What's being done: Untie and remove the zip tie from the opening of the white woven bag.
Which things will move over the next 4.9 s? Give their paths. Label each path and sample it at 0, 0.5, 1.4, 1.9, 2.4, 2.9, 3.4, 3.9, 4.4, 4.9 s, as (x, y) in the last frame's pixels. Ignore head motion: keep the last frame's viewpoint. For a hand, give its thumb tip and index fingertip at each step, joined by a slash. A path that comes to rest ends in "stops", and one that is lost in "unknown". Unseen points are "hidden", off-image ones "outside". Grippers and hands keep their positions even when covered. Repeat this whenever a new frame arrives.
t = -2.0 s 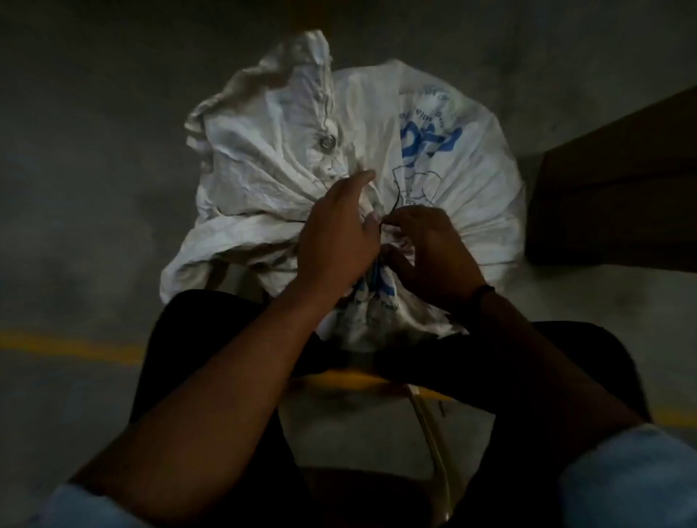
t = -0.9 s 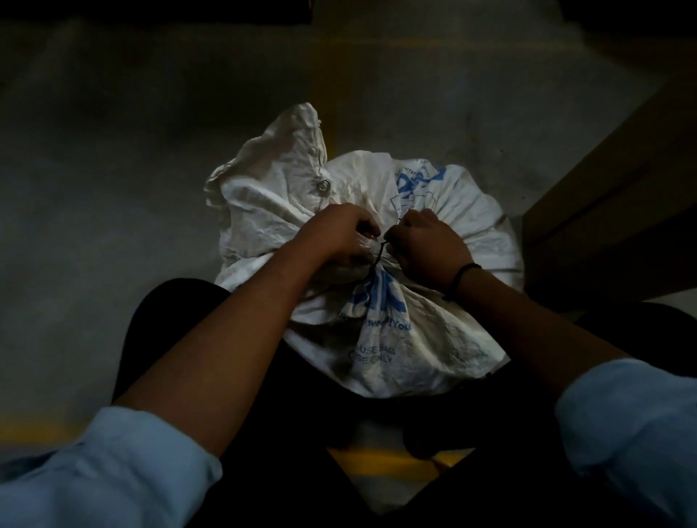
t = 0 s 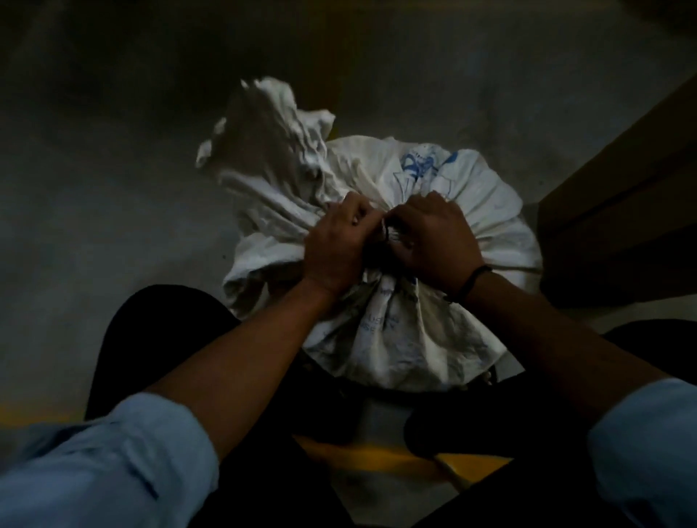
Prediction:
white woven bag: (381, 278) (390, 268) (388, 272) (404, 268) (390, 272) (394, 275) (395, 275) (396, 274) (396, 272) (395, 268)
black zip tie: (387, 229) (390, 235) (393, 235) (405, 233) (389, 247) (404, 229) (396, 237) (394, 228) (387, 239) (397, 223)
left hand: (372, 227)/(373, 220) (385, 248)/(378, 234) (379, 238)/(386, 234) (396, 252)/(401, 227) (384, 251)/(394, 233) (398, 257)/(398, 242) (404, 246)/(393, 243) (395, 244)/(385, 240) (396, 249)/(387, 244) (401, 243)/(391, 236)
right hand: (393, 238)/(394, 227) (400, 245)/(404, 245) (407, 247)/(413, 251) (407, 241)/(417, 238) (384, 254)/(402, 255) (411, 200)/(411, 204) (400, 237)/(398, 229) (402, 238)/(396, 231) (390, 247)/(395, 232) (395, 233)/(404, 228)

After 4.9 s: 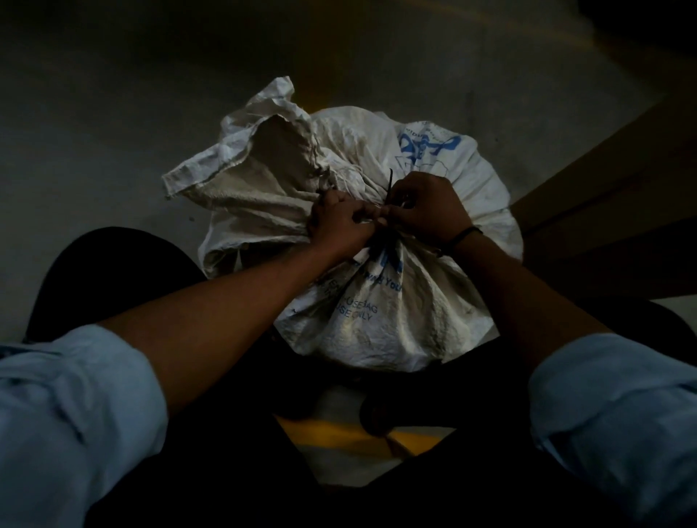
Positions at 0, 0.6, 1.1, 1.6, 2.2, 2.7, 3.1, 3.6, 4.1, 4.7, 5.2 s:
white woven bag: (379, 246) (378, 246) (375, 247) (369, 258) (365, 259) (369, 254) (367, 255) (368, 243) (368, 240) (427, 197) (427, 197)
black zip tie: (387, 201) (387, 201) (381, 206) (371, 213) (365, 224) (376, 215) (373, 219) (381, 202) (382, 182) (385, 176) (434, 158)
left hand: (388, 222)/(378, 215) (383, 221)/(375, 217) (378, 231)/(374, 221) (370, 236)/(364, 233) (374, 236)/(359, 233) (376, 228)/(361, 229) (378, 224)/(362, 225) (383, 209)/(367, 209) (386, 190)/(374, 191) (392, 117)/(390, 122) (402, 73)/(398, 69)
right hand: (384, 211)/(392, 207) (385, 209)/(391, 207) (382, 221)/(379, 213) (373, 231)/(370, 224) (371, 232)/(366, 220) (385, 205)/(380, 199) (377, 217)/(374, 211) (394, 189)/(391, 186) (406, 176)/(395, 158) (382, 172)/(382, 172) (438, 172)/(440, 176)

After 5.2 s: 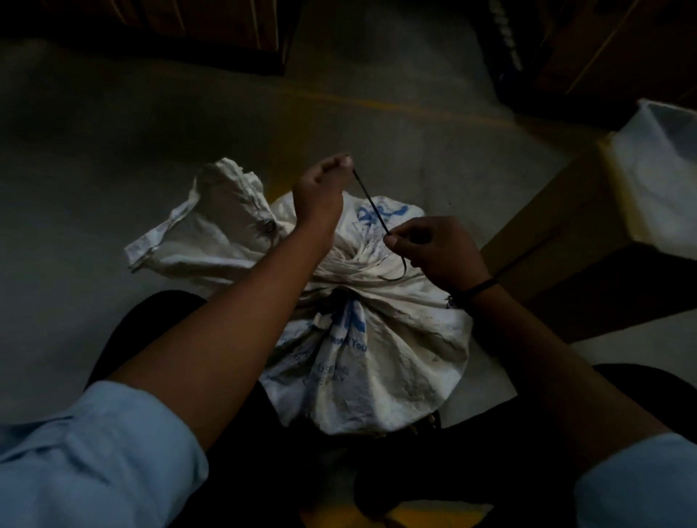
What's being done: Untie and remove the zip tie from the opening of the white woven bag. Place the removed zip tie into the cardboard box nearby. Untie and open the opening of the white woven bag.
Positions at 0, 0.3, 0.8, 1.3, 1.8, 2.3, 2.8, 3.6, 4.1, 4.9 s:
white woven bag: (348, 299) (348, 299) (348, 299) (348, 299) (348, 299) (348, 299) (348, 299) (304, 291) (303, 279) (336, 279)
black zip tie: (384, 226) (458, 199) outside outside outside outside outside hidden hidden hidden
left hand: (350, 164)/(348, 161) (421, 161)/(411, 153) (656, 209)/(662, 198) outside outside (625, 170)/(631, 150) (422, 115)/(422, 90) (253, 187)/(238, 183) (255, 109)/(271, 85) (308, 138)/(313, 122)
right hand: (388, 238)/(391, 241) (460, 219)/(474, 218) outside outside outside (685, 129)/(679, 130) (435, 118)/(436, 115) (269, 197)/(259, 106) (274, 117)/(281, 105) (323, 140)/(327, 124)

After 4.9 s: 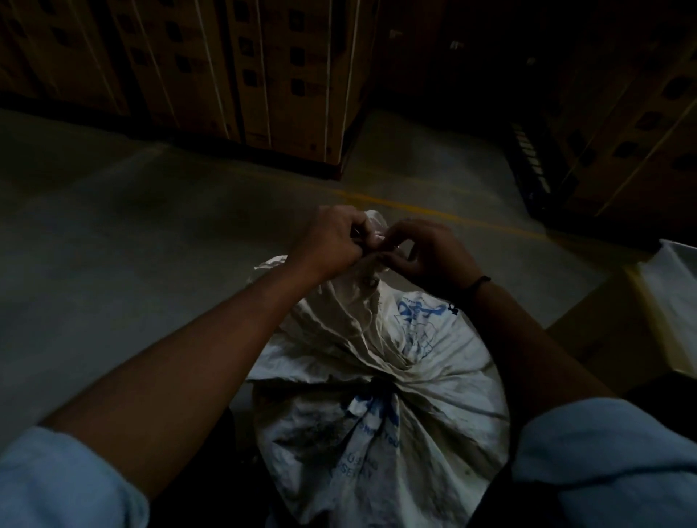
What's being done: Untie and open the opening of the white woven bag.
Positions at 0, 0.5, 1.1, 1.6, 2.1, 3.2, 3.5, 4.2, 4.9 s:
white woven bag: (376, 370) (380, 368) (376, 371) (378, 375) (384, 379) (389, 377) (388, 374) (397, 382) (396, 397)
left hand: (367, 252)/(375, 243) (387, 261)/(387, 248) (387, 265)/(392, 253) (407, 274)/(401, 270) (420, 279)/(435, 272) (480, 297)/(481, 295) (482, 295)/(470, 260) (507, 326)/(524, 327) (427, 366)/(441, 320)
right hand: (380, 255)/(383, 243) (400, 254)/(403, 247) (399, 276)/(406, 253) (426, 277)/(435, 268) (438, 293)/(441, 279) (473, 327)/(469, 294) (478, 297)/(483, 284) (472, 334)/(470, 315) (440, 389)/(458, 316)

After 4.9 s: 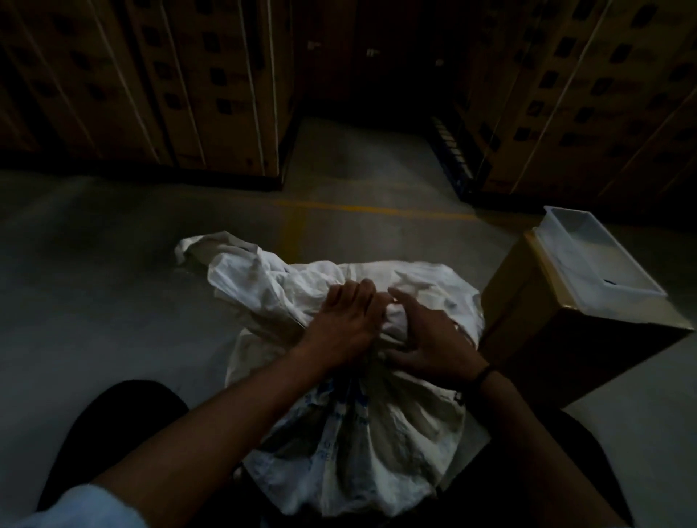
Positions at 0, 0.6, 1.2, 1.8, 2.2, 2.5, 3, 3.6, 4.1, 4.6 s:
white woven bag: (354, 376) (357, 380) (361, 371) (346, 389) (352, 385) (360, 396) (354, 390) (357, 380) (346, 387) (356, 384)
left hand: (371, 340)/(376, 299) (359, 332)/(357, 320) (362, 344)/(360, 311) (393, 377)/(397, 319) (359, 354)/(370, 332) (381, 366)/(395, 334) (352, 357)/(353, 343) (355, 372)/(361, 339) (355, 364)/(357, 342) (361, 364)/(358, 316)
right hand: (380, 354)/(387, 293) (383, 357)/(382, 304) (396, 340)/(406, 327) (400, 365)/(407, 311) (380, 395)/(381, 331) (390, 383)/(391, 317) (376, 388)/(372, 335) (380, 372)/(384, 351) (379, 413)/(382, 323) (390, 339)/(386, 328)

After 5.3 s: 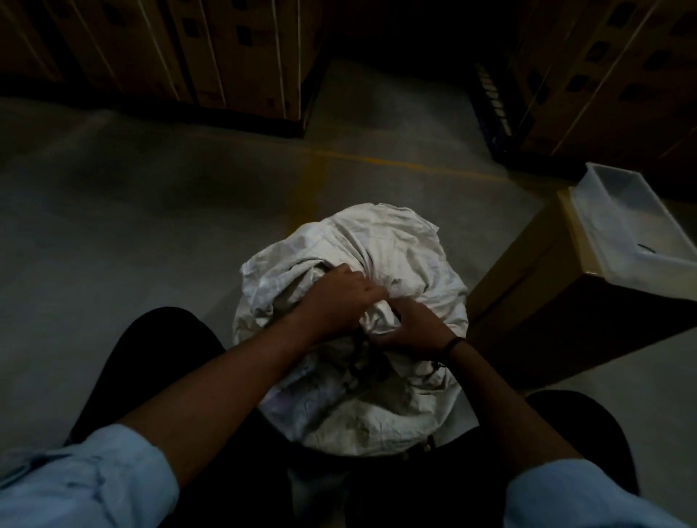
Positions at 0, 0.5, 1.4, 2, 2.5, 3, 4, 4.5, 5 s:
white woven bag: (355, 332) (351, 337) (347, 340) (359, 342) (353, 343) (340, 347) (351, 348) (347, 357) (344, 346)
left hand: (363, 309)/(375, 296) (348, 317)/(365, 294) (329, 337)/(353, 328) (370, 307)/(356, 260) (332, 263)/(276, 270) (366, 313)/(349, 298) (328, 299)/(304, 300) (348, 313)/(343, 299) (331, 359)/(324, 322)
right hand: (364, 338)/(368, 313) (358, 330)/(371, 279) (358, 379)/(356, 329) (385, 353)/(396, 326) (370, 367)/(378, 333) (351, 334)/(374, 275) (356, 339)/(362, 298) (346, 312)/(350, 265) (357, 342)/(362, 299)

